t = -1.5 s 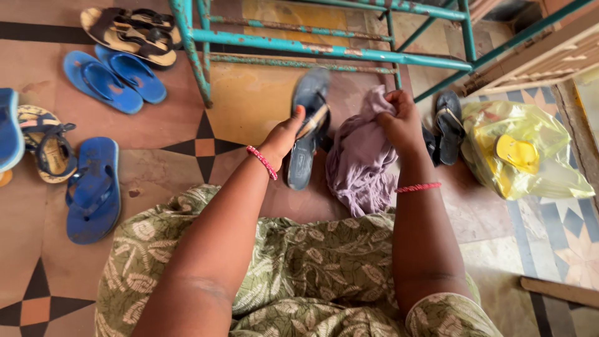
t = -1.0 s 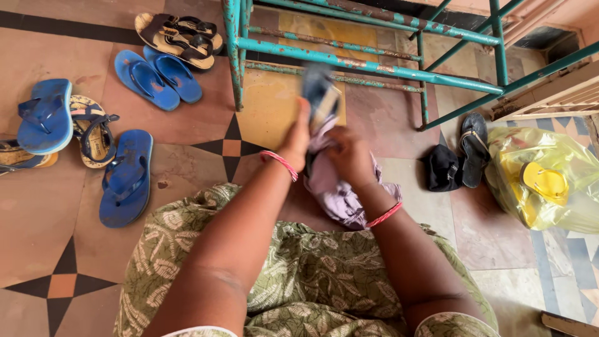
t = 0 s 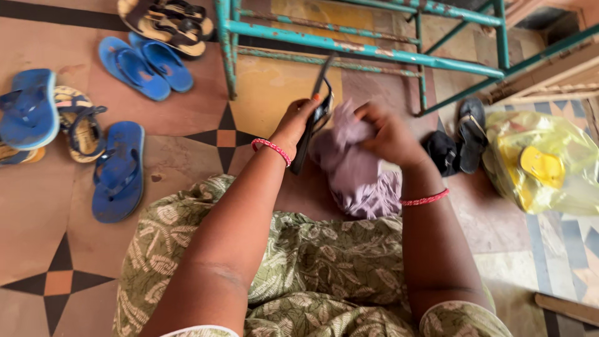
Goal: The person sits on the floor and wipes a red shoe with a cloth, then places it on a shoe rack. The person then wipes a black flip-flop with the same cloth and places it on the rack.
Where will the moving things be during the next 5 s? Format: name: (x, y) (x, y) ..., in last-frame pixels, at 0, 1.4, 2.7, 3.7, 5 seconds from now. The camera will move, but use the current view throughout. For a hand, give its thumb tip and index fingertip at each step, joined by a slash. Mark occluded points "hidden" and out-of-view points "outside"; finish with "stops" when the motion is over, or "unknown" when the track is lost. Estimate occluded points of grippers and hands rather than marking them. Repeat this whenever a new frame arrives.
black flip-flop with tan strap: (316, 112) (328, 128) (302, 114) (323, 144) (318, 108)
lilac cloth: (356, 167) (364, 172) (343, 180) (357, 174) (346, 174)
left hand: (317, 95)/(320, 109) (311, 98)/(337, 128) (288, 92)/(312, 109) (326, 110)/(323, 131) (301, 91)/(312, 112)
right hand: (358, 147)/(354, 124) (375, 127)/(373, 113) (333, 175)/(319, 166) (347, 138)/(337, 133) (317, 144)/(319, 118)

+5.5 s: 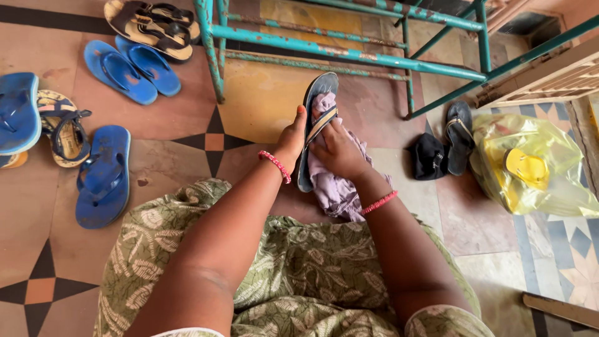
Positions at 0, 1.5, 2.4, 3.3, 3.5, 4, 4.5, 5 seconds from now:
black flip-flop with tan strap: (315, 126) (444, 69) (451, 30) (446, 30) stops
black flip-flop with tan strap: (459, 138) (459, 138) (459, 138) (459, 138) (459, 138) (462, 126) (466, 122) (478, 137)
lilac cloth: (337, 178) (353, 167) stops
left hand: (299, 108)/(305, 129) (279, 99)/(289, 107) (286, 105)/(293, 114) (290, 104)/(296, 113) (288, 101)/(294, 108) (287, 89)/(290, 95) (289, 96)/(293, 104) (289, 98)/(294, 105)
right hand: (315, 148)/(317, 115) (460, 118)/(451, 107) (445, 67)/(445, 62) (467, 76)/(460, 70) (445, 121)/(440, 119) (429, 157)/(447, 152) (442, 155)/(460, 156) (440, 145)/(437, 148)

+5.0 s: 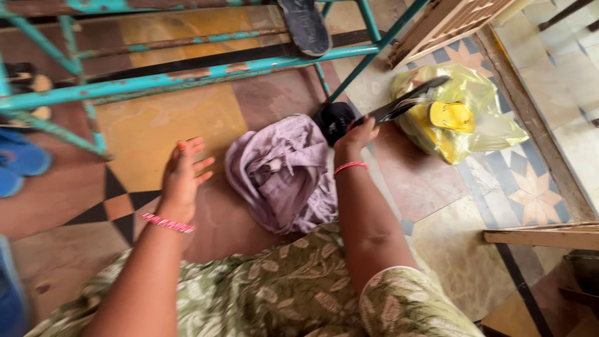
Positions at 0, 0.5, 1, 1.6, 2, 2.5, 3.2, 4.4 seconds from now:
black flip-flop with tan strap: (401, 103) (373, 132) (144, 204) (188, 195) (215, 209) (183, 203) (129, 177) (160, 186)
lilac cloth: (283, 173) (283, 173) (283, 173) (289, 173) (275, 162) (276, 180) (246, 204) (252, 210)
left hand: (182, 142)/(198, 139) (210, 151)/(234, 127) (194, 139)/(223, 149) (212, 151)/(222, 156) (253, 167)/(230, 155) (180, 146)/(224, 149) (140, 150)/(192, 137) (181, 144)/(222, 135)
right hand: (372, 116)/(370, 119) (320, 141)/(349, 123) (248, 198)/(245, 183) (323, 144)/(331, 139) (302, 126)/(296, 120) (302, 137)/(297, 135) (203, 235)/(197, 192) (206, 204)/(205, 164)

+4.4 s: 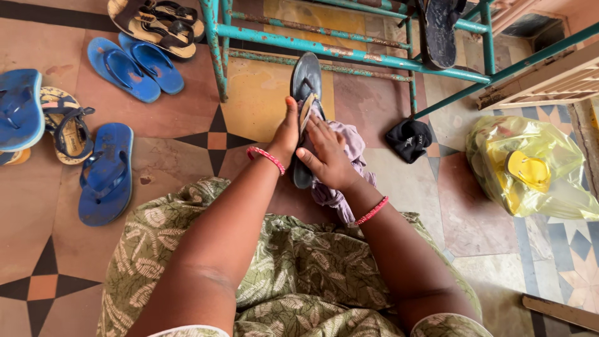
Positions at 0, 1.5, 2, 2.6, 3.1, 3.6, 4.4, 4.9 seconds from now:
black flip-flop with tan strap: (306, 112) (301, 107) (328, 141) (330, 134) (328, 138) (335, 143) (317, 122) (299, 106)
lilac cloth: (342, 168) (341, 174) (352, 163) (351, 172) (352, 174) (367, 164) (351, 174) (342, 160)
left hand: (290, 102)/(318, 108) (312, 114)/(309, 116) (334, 163)/(324, 137) (329, 150)/(328, 142) (331, 169)/(327, 142) (335, 150)/(331, 157) (307, 107)/(326, 126) (294, 98)/(307, 108)
right hand: (302, 152)/(308, 122) (360, 161)/(337, 153) (360, 128)/(350, 121) (348, 139)/(341, 132) (346, 137)/(346, 129) (405, 111)/(412, 109) (351, 137)/(345, 123) (348, 131)/(339, 117)

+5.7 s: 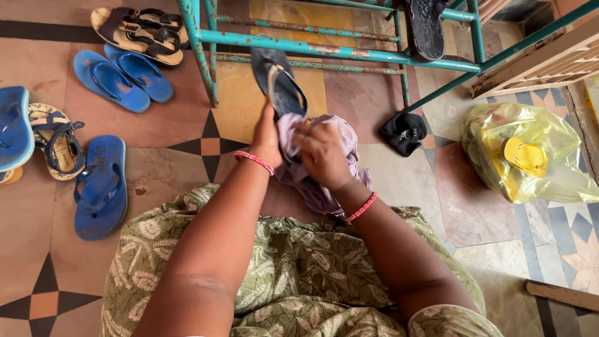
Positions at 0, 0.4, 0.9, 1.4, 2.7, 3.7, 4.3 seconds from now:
black flip-flop with tan strap: (281, 95) (289, 99) (287, 105) (277, 98) (316, 130) (308, 130) (305, 118)
lilac cloth: (325, 164) (330, 160) (329, 164) (328, 161) (330, 174) (339, 178) (326, 171)
left hand: (271, 98)/(299, 110) (286, 107)/(306, 116) (277, 104)/(298, 111) (263, 97)/(287, 107) (319, 160)/(315, 132) (302, 116)/(315, 141) (289, 108)/(303, 120)
right hand: (306, 151)/(297, 136) (301, 150)/(300, 128) (306, 144)/(298, 123) (305, 168)/(286, 146) (328, 136)/(320, 131) (343, 139)/(339, 130) (317, 141)/(309, 117)

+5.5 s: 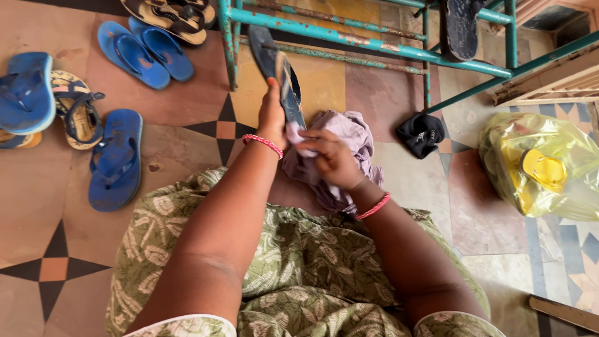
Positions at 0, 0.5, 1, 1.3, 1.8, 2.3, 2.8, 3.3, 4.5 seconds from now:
black flip-flop with tan strap: (282, 84) (309, 99) (340, 125) (337, 123) (334, 137) (307, 93) (301, 93) (290, 90) (331, 135)
lilac cloth: (337, 157) (338, 165) (350, 171) (348, 167) (357, 164) (346, 155) (345, 153) (344, 154) (355, 167)
left hand: (268, 80)/(290, 92) (304, 91)/(308, 103) (335, 145)/(332, 134) (332, 147)/(332, 131) (335, 124)/(339, 138) (296, 92)/(315, 102) (291, 94)/(310, 107) (282, 86)/(297, 104) (329, 146)/(324, 146)
right hand: (325, 156)/(304, 145) (364, 151)/(350, 147) (360, 129)/(351, 121) (357, 129)/(348, 121) (380, 117)/(379, 98) (327, 150)/(320, 137) (310, 154)/(311, 124) (311, 157)/(295, 143) (370, 120)/(362, 110)

